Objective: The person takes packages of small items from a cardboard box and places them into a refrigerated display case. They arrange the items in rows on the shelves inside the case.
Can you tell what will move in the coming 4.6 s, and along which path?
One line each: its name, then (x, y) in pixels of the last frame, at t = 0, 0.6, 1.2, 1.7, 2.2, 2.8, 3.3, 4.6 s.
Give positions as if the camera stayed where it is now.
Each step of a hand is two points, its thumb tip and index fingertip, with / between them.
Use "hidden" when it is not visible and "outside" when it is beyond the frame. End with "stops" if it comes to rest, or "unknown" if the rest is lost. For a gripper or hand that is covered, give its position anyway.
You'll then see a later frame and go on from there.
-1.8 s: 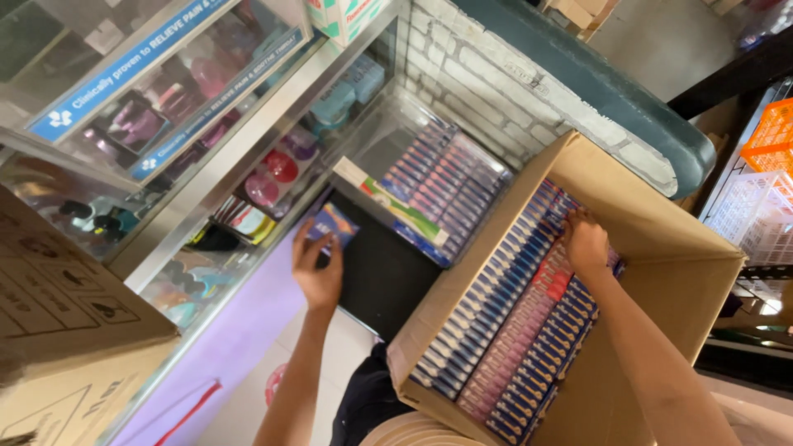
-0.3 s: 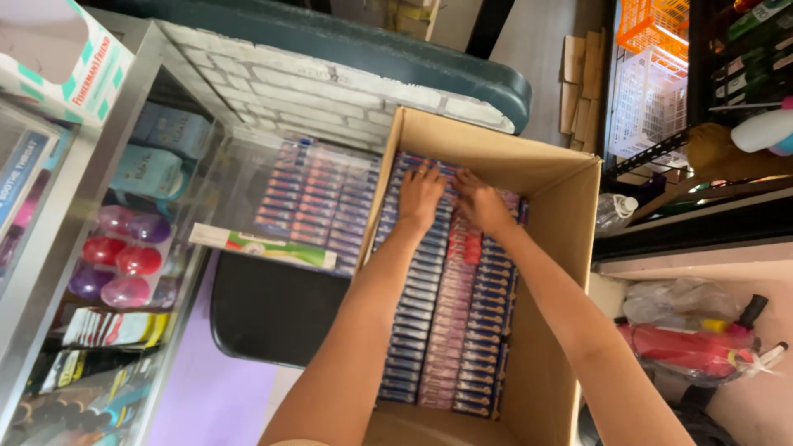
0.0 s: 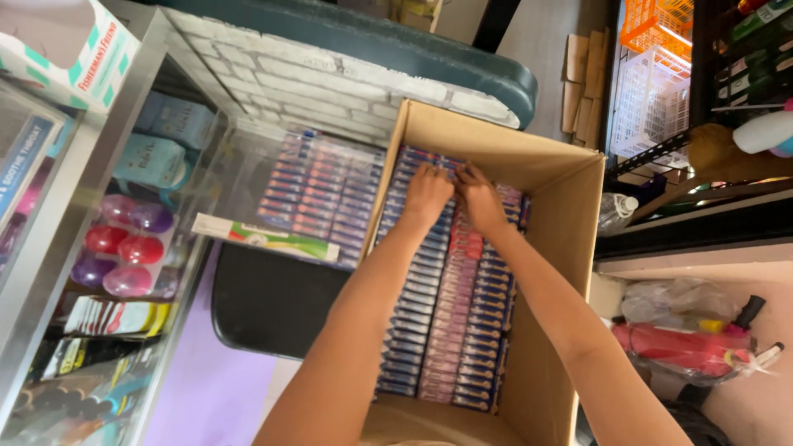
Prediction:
small blue box: hidden hidden hidden hidden (262, 251) (320, 239) (455, 225) hidden
left hand: (442, 186)/(441, 187) (320, 202)/(319, 196) (259, 264)/(249, 248) (269, 251)/(262, 238) (254, 253)/(247, 255) (312, 258)/(299, 232) (446, 211)/(449, 211) (447, 184)/(449, 180)

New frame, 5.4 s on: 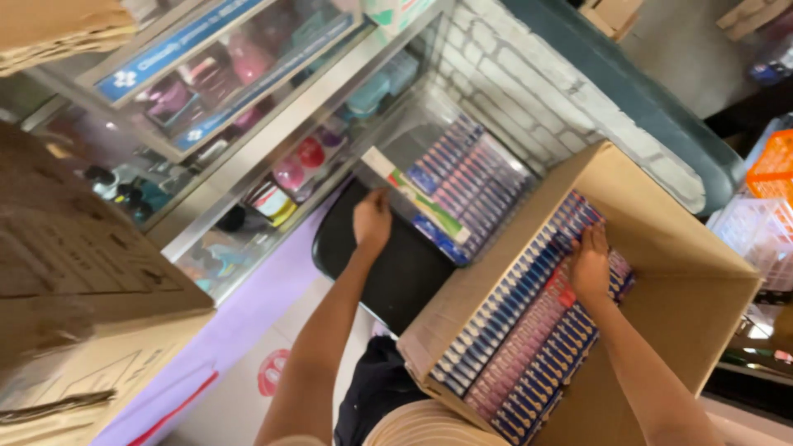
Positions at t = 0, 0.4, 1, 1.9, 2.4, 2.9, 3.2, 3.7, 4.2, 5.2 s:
small blue box: hidden hidden (383, 198) (588, 289) hidden hidden hidden hidden hidden hidden
left hand: (385, 198)/(386, 191) (405, 204)/(403, 201) (375, 203)/(362, 199) (600, 285)/(590, 274) (567, 250)/(572, 250) (566, 245)/(564, 244) (617, 252)/(617, 245) (379, 207)/(381, 202) (412, 195)/(423, 176) (427, 184)/(435, 158)
right hand: (576, 240)/(587, 228) (576, 238)/(589, 224) (577, 242)/(591, 227) (580, 252)/(583, 232) (575, 248)/(583, 234) stops

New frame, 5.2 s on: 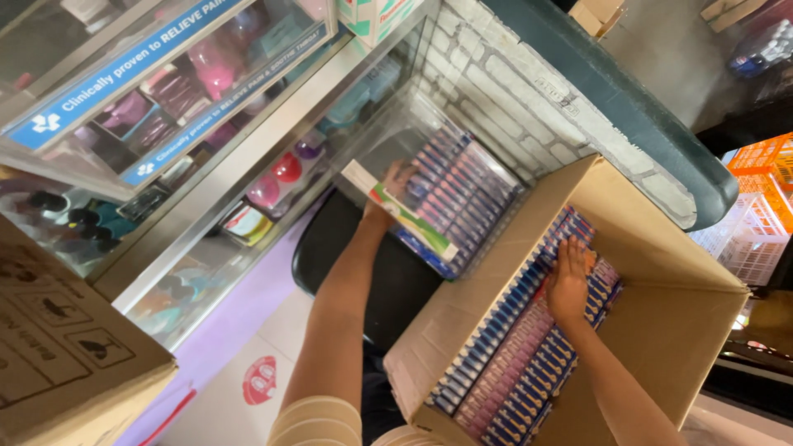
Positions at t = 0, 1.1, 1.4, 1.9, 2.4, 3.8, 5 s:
small blue box: hidden (348, 238) (487, 269) hidden hidden hidden hidden
left hand: (407, 194)/(416, 167) (334, 239)/(336, 231) (476, 267)/(480, 255) (542, 293)/(541, 293) (545, 269)/(538, 273) (373, 234)/(374, 221) (383, 194)/(381, 174)

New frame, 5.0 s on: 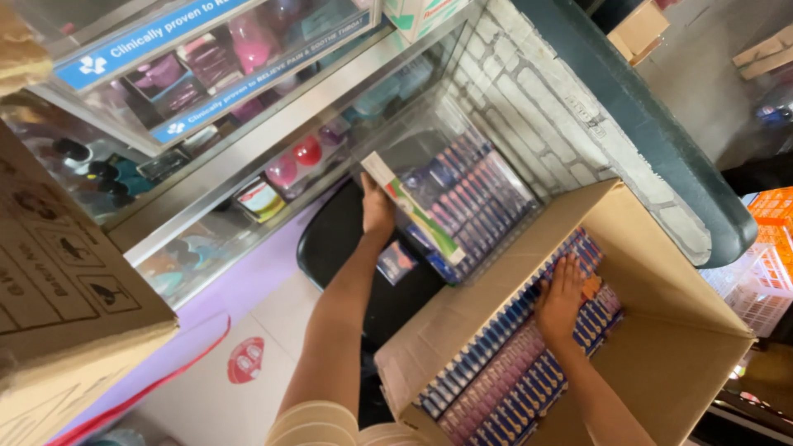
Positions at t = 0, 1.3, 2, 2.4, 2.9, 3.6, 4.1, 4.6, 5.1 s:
small blue box: hidden (576, 352) (562, 296) hidden hidden hidden hidden hidden hidden
left hand: (388, 191)/(388, 171) (593, 346)/(611, 338) (553, 323)/(560, 317) (567, 307)/(574, 302) (558, 301)/(573, 289) (540, 264)/(548, 254) (369, 254)/(370, 245) (395, 249)/(396, 241) (388, 264)/(392, 255)
right hand: (544, 282)/(562, 258) (550, 294)/(568, 269) (571, 288)/(568, 274) (586, 296)/(563, 283) (603, 294)/(597, 276) (529, 307)/(571, 284) (532, 303)/(569, 278) (528, 306)/(568, 275) (529, 307)/(567, 268)

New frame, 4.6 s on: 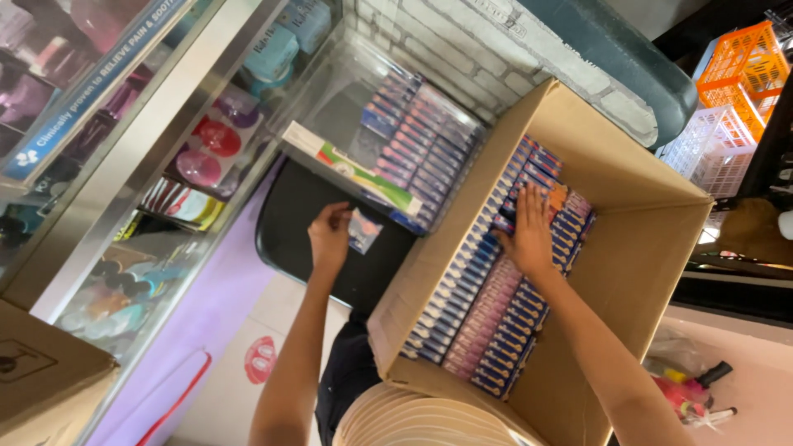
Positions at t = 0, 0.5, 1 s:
left hand: (347, 213)/(346, 205) (347, 230)/(349, 220) (345, 228)/(347, 219)

